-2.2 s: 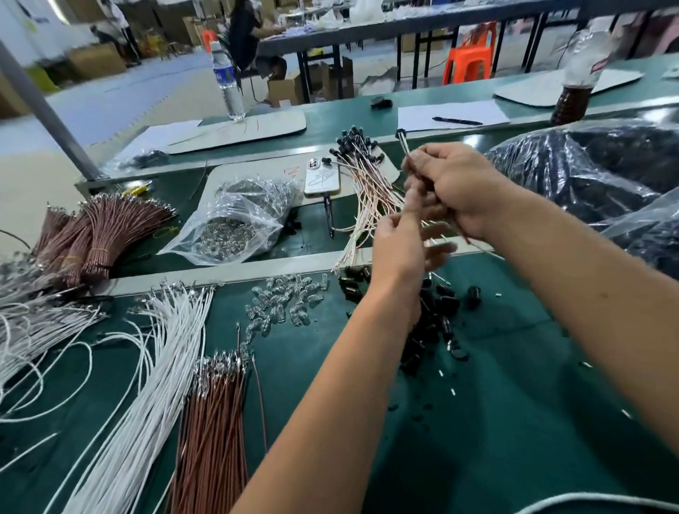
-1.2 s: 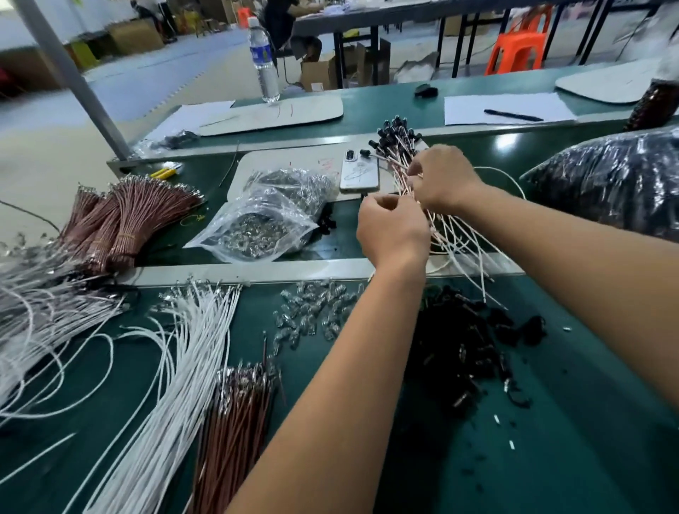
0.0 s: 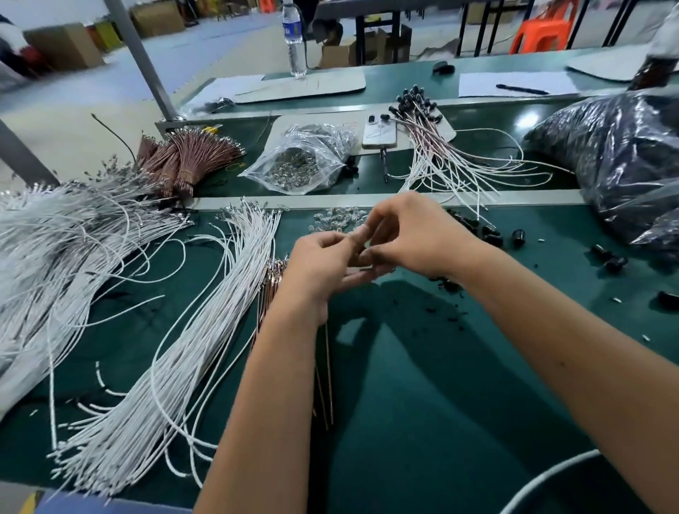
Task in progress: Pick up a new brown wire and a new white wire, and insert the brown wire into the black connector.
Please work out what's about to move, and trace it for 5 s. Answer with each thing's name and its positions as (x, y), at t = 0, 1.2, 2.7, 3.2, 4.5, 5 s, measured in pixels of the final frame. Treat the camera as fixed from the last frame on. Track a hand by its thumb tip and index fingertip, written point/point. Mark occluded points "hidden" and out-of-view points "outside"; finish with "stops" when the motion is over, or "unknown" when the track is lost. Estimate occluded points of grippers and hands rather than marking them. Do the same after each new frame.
brown wire: (345, 270) (428, 257) (544, 211) (551, 214) (561, 220) (560, 226)
black connector: hidden hidden (431, 250) (435, 249) (455, 237) (457, 231)
left hand: (364, 235)/(367, 250) (393, 224)/(388, 213) (437, 259)/(431, 250) (444, 258)/(436, 247) (452, 249)/(440, 227) (457, 247)/(452, 230)
right hand: (372, 256)/(367, 247) (450, 204)/(447, 199) (481, 228)/(491, 222) (477, 232)/(488, 224) (476, 229)/(493, 224) (483, 227)/(496, 225)

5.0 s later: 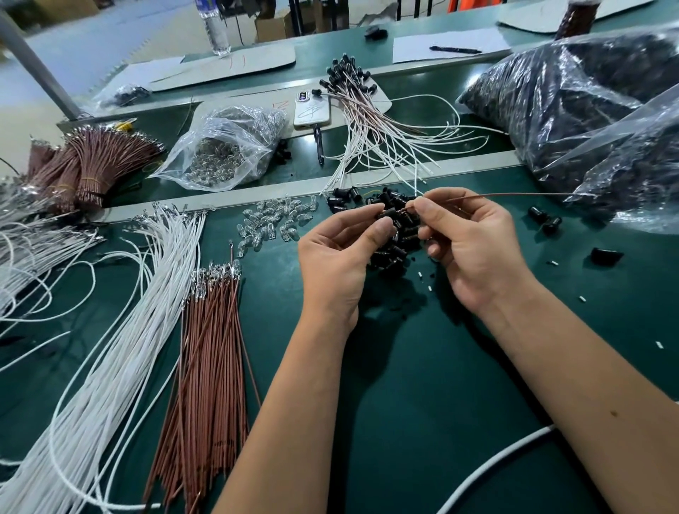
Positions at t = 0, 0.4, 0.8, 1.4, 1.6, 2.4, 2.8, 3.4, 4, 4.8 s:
brown wire: (488, 195) (488, 190) (485, 189) (455, 178) (441, 177) (337, 188) (362, 297) (399, 293) (405, 296) (419, 296)
black connector: (386, 214) (385, 219) (392, 228) (406, 231) (407, 238) (372, 223) (309, 213) (376, 215) (367, 213) (370, 213)
left hand: (389, 231)/(381, 213) (392, 232)/(372, 215) (400, 238)/(390, 229) (419, 242)/(401, 231) (419, 246)/(406, 241) (373, 211)/(365, 207) (310, 206)/(308, 202) (388, 231)/(375, 209) (363, 215)/(371, 211) (372, 221)/(380, 206)
right hand: (413, 206)/(426, 201) (400, 213)/(414, 212) (403, 209)/(404, 217) (410, 210)/(405, 223) (435, 180)/(414, 196) (370, 238)/(372, 250) (375, 315)/(388, 323) (382, 249)/(389, 257) (379, 241)/(376, 251) (384, 244)/(382, 251)

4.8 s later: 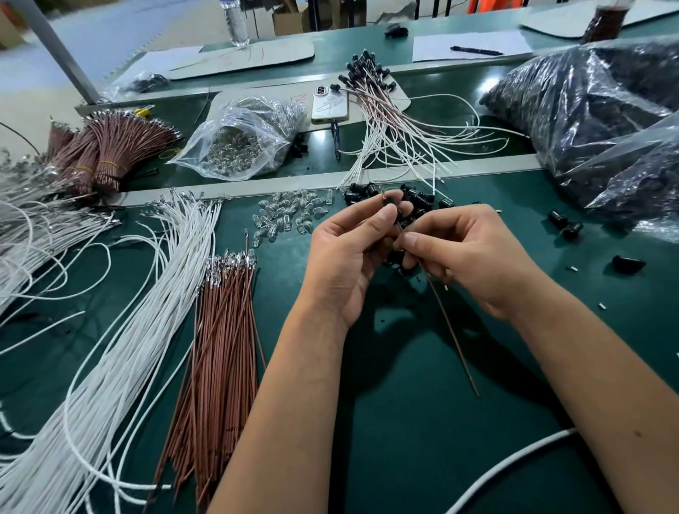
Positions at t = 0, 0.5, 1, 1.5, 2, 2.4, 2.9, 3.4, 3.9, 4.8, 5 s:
brown wire: (436, 294) (436, 295) (440, 295) (441, 288) (447, 286) (445, 283) (447, 283) (467, 283) (479, 294) (270, 306) (240, 321)
black connector: (392, 208) (391, 203) (391, 201) (401, 197) (417, 210) (420, 208) (419, 210) (396, 199) (399, 203) (178, 230) (147, 257)
left hand: (394, 216)/(401, 201) (391, 214)/(398, 197) (392, 214)/(399, 195) (398, 214)/(405, 189) (426, 229)/(419, 190) (427, 232)/(407, 198) (426, 231)/(405, 198) (406, 215)/(394, 197) (405, 212)/(401, 207) (198, 220)/(195, 239) (162, 245)/(152, 264)
right hand: (402, 240)/(400, 247) (401, 243)/(402, 250) (404, 246)/(404, 253) (403, 239)/(405, 238) (414, 226)/(416, 211) (424, 223)/(415, 212) (417, 223)/(411, 216) (412, 219)/(408, 218) (414, 219)/(413, 229) (208, 224)/(227, 237) (176, 239)/(194, 232)

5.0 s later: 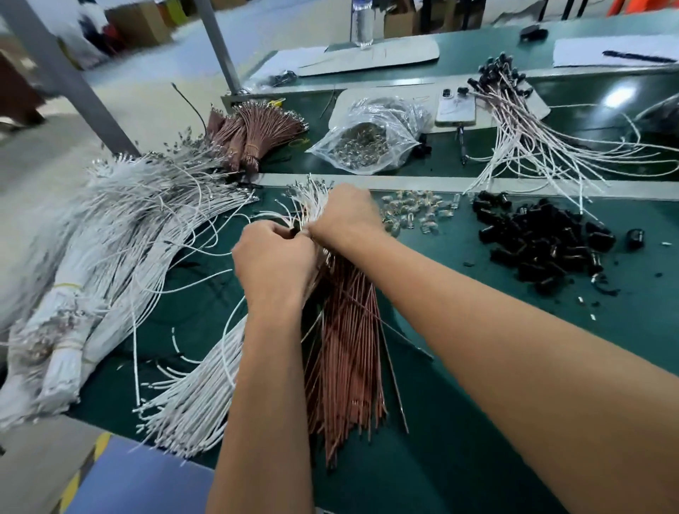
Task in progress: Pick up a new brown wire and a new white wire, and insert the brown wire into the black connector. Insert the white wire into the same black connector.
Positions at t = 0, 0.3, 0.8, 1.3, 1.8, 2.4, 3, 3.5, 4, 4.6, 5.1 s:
brown wire: (361, 305) (354, 306) (352, 316) (399, 329) (488, 351) (637, 353) (597, 365) (574, 346) (580, 356) stops
black connector: (294, 232) (295, 229) (302, 232) (389, 218) (496, 223) (593, 219) (581, 233) (554, 250) (563, 255) (568, 258) (573, 255)
white wire: hidden hidden hidden (451, 111) (656, 128) (616, 199) (585, 218) outside outside outside outside
left hand: (306, 224)/(298, 240) (300, 226)/(293, 229) (314, 228)/(306, 235) (398, 230)/(388, 229) (504, 239)/(492, 236) (597, 211)/(598, 217) (586, 248)/(586, 244) (554, 266)/(556, 246) (562, 273)/(568, 248) (564, 276)/(580, 247) (570, 270)/(586, 240)
right hand: (310, 220)/(327, 217) (325, 223)/(327, 225) (298, 220)/(326, 223) (462, 89)/(452, 102) outside (599, 217)/(587, 247) (586, 257)/(592, 265) (622, 223)/(631, 222) (611, 232)/(619, 235) (609, 237)/(619, 238) (601, 243)/(608, 243)

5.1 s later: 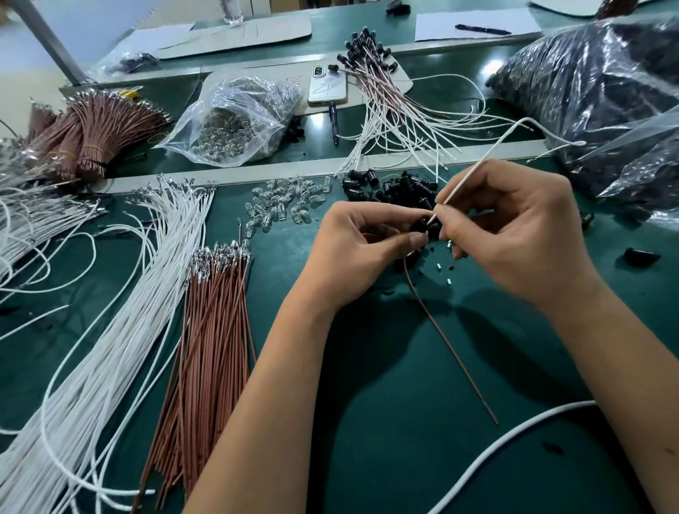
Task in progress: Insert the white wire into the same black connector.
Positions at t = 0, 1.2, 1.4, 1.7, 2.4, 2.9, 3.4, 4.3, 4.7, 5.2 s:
brown wire: (436, 323) (367, 308) (385, 323) (402, 332) (408, 331) (412, 297) (402, 303) (402, 323) (412, 327) (412, 320)
black connector: (420, 226) (439, 217) (437, 227) (423, 213) (398, 203) (382, 164) (365, 174) (400, 195) (413, 199) (415, 199)
white wire: (499, 143) (478, 168) (460, 176) (423, 200) (409, 227) (420, 313) (442, 352) (451, 364) (456, 365) (446, 366)
left hand: (420, 241)/(427, 210) (437, 239)/(421, 231) (437, 250)/(417, 243) (434, 230)/(411, 221) (408, 209)/(396, 205) (386, 178)/(383, 170) (373, 188)/(366, 179) (411, 214)/(398, 197) (421, 220)/(409, 201) (427, 217)/(410, 206)
right hand: (438, 211)/(443, 210) (459, 183)/(438, 200) (443, 197)/(423, 212) (452, 179)/(422, 201) (407, 232)/(411, 244) (431, 361)/(438, 365) (423, 347)/(439, 363) (397, 261)/(409, 276) (404, 242)/(403, 255) (409, 236)/(405, 250)

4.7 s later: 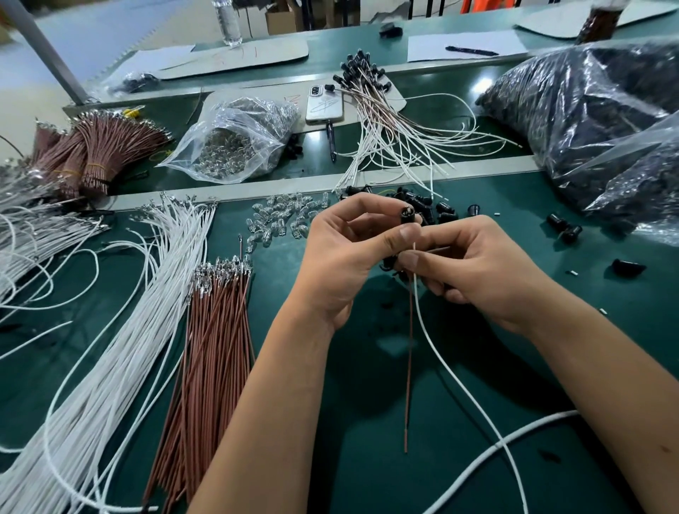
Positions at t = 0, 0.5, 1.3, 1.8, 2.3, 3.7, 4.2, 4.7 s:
brown wire: (411, 339) (410, 332) (418, 337) (417, 326) (416, 327) (423, 315) (441, 322) (439, 327)
black connector: (408, 216) (410, 215) (409, 223) (411, 220) (416, 222) (395, 219) (411, 222) (408, 227)
white wire: (453, 376) (444, 377) (431, 379) (431, 374) (415, 378) (547, 266) (547, 273) (545, 275)
left hand: (416, 236)/(405, 218) (422, 232)/(406, 222) (406, 225)/(401, 219) (404, 218)/(404, 208) (406, 217)/(406, 207) (388, 216)/(390, 209) (403, 219)/(403, 209) (401, 226)/(400, 214)
right hand: (400, 256)/(400, 269) (406, 251)/(402, 264) (409, 249)/(395, 270) (415, 237)/(412, 236) (417, 245)/(427, 246) (408, 236)/(409, 233) (425, 232)/(420, 229) (422, 236)/(417, 235)

